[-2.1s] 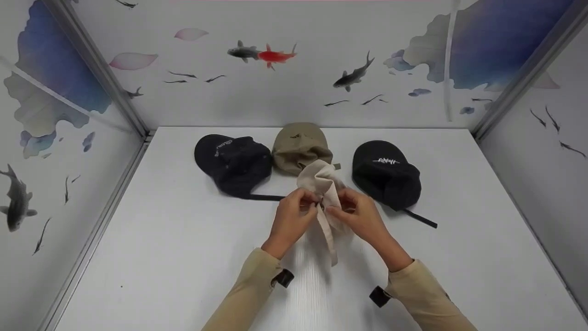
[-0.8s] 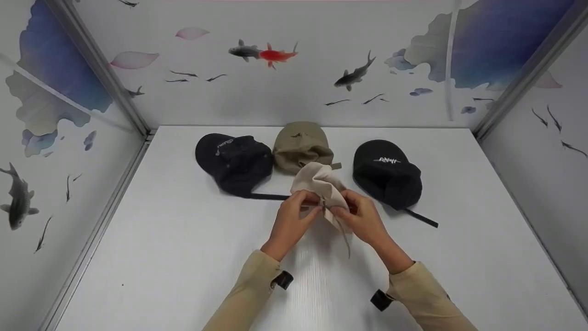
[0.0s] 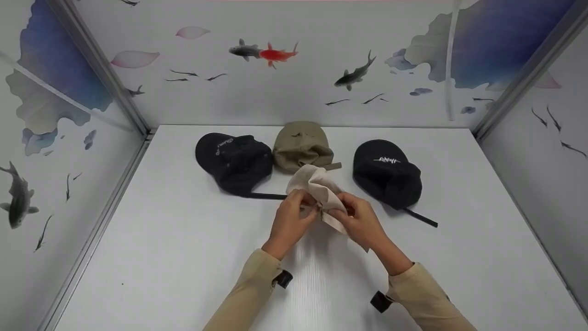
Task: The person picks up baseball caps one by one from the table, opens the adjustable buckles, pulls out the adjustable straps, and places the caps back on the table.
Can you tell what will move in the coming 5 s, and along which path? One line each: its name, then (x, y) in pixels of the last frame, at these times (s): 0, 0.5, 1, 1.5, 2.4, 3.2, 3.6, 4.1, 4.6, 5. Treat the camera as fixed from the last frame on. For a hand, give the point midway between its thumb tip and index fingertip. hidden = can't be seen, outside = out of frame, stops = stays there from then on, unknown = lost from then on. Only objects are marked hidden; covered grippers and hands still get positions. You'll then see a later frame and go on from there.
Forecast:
cream baseball cap with dark lettering: (319, 193) (321, 191) (326, 191) (325, 196) (324, 196) (324, 196) (326, 197) stops
left hand: (320, 205) (319, 213) (317, 208) (319, 208) (309, 203) (315, 205) (306, 204) (309, 208) (330, 218) (326, 221)
right hand: (332, 208) (340, 205) (346, 207) (343, 212) (340, 216) stops

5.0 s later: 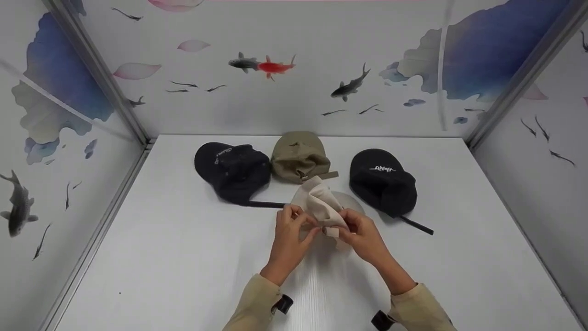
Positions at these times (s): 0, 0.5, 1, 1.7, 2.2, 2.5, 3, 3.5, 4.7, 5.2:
cream baseball cap with dark lettering: (325, 208) (324, 205) (328, 211) (325, 207) (325, 206) (327, 208) (328, 218) (331, 226) (353, 205) (396, 195)
left hand: (323, 228) (306, 224) (320, 215) (323, 225) (330, 230) (314, 225) (321, 209) (324, 215) (316, 235) (313, 236)
right hand: (338, 227) (340, 226) (331, 231) (335, 223) (336, 221) (339, 223) (334, 224) (330, 201) (368, 178) (414, 171)

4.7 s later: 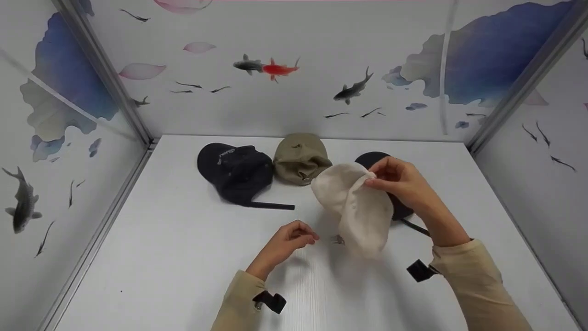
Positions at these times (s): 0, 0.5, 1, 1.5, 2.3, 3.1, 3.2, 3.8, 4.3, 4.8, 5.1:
cream baseball cap with dark lettering: (356, 206) (397, 196) (437, 168) (454, 183) (444, 200) stops
black baseball cap with bold white logo: (384, 184) (384, 184) (384, 184) (384, 184) (384, 184) (384, 184) (384, 184) (374, 187) (361, 202) (346, 216) (339, 223)
left hand: (318, 236) (315, 237) (315, 238) (314, 239) (315, 240) (318, 240) (317, 240) (316, 239) (324, 223) (330, 226) (334, 229)
right hand: (370, 180) (417, 174) (467, 143) (475, 159) (458, 192) (402, 192) (396, 193) (385, 191) (370, 187) (353, 195) (346, 199)

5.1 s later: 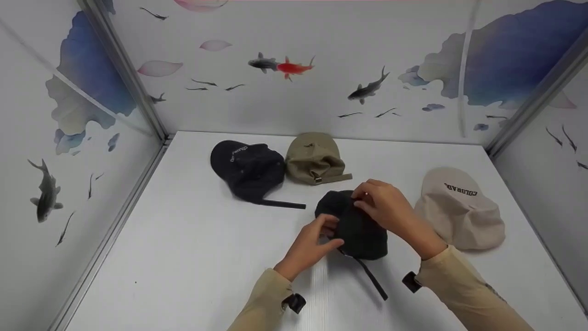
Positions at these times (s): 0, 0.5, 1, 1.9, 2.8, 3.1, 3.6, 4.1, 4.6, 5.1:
black baseball cap with bold white logo: (352, 224) (347, 228) (346, 228) (343, 224) (330, 223) (330, 222) (332, 223) (334, 222) (337, 224) (339, 226)
left hand: (345, 230) (345, 233) (343, 225) (336, 217) (319, 236) (326, 239) (337, 232) stops
right hand: (358, 201) (355, 204) (362, 213) (351, 245) (350, 233) (352, 231) (353, 232) (346, 235) stops

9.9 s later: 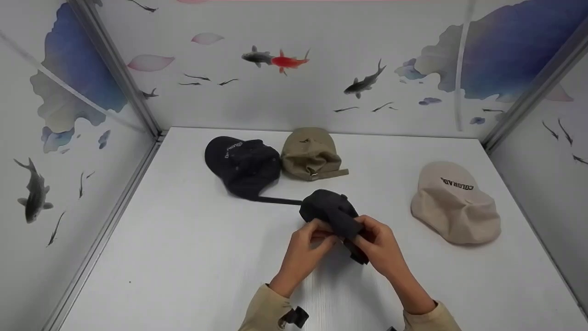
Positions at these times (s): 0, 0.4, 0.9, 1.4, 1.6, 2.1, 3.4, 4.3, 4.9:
left hand: (341, 233) (336, 236) (325, 237) (307, 230) (301, 226) (307, 224) (328, 204) (338, 223) (340, 227)
right hand: (351, 231) (350, 232) (356, 231) (361, 229) (362, 229) (362, 230) (355, 233) (354, 231) (350, 203)

